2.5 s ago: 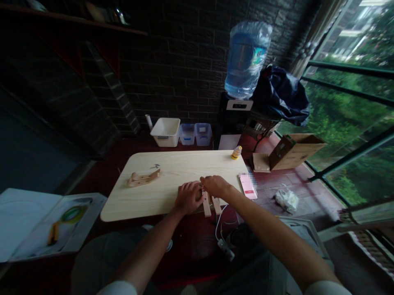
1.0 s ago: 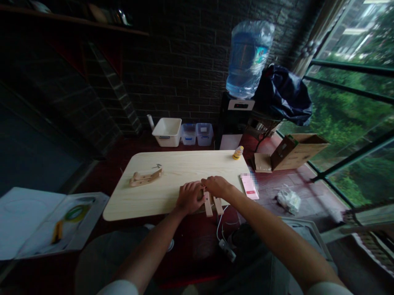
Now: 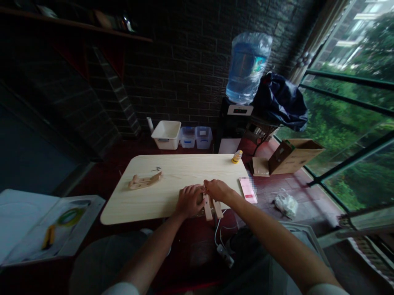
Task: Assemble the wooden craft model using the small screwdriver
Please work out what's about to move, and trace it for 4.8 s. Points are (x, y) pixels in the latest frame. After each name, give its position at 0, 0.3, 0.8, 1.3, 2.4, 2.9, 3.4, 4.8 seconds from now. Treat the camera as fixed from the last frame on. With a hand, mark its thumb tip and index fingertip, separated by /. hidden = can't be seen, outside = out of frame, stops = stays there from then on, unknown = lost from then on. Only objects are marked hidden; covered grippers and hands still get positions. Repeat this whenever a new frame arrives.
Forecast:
right hand: (207, 190)/(207, 186) (207, 192)/(204, 189) (203, 191)/(205, 186) (202, 189)/(205, 186) (202, 188)/(200, 186) (205, 189)/(201, 185) (204, 189)/(200, 180) (209, 190)/(204, 182)

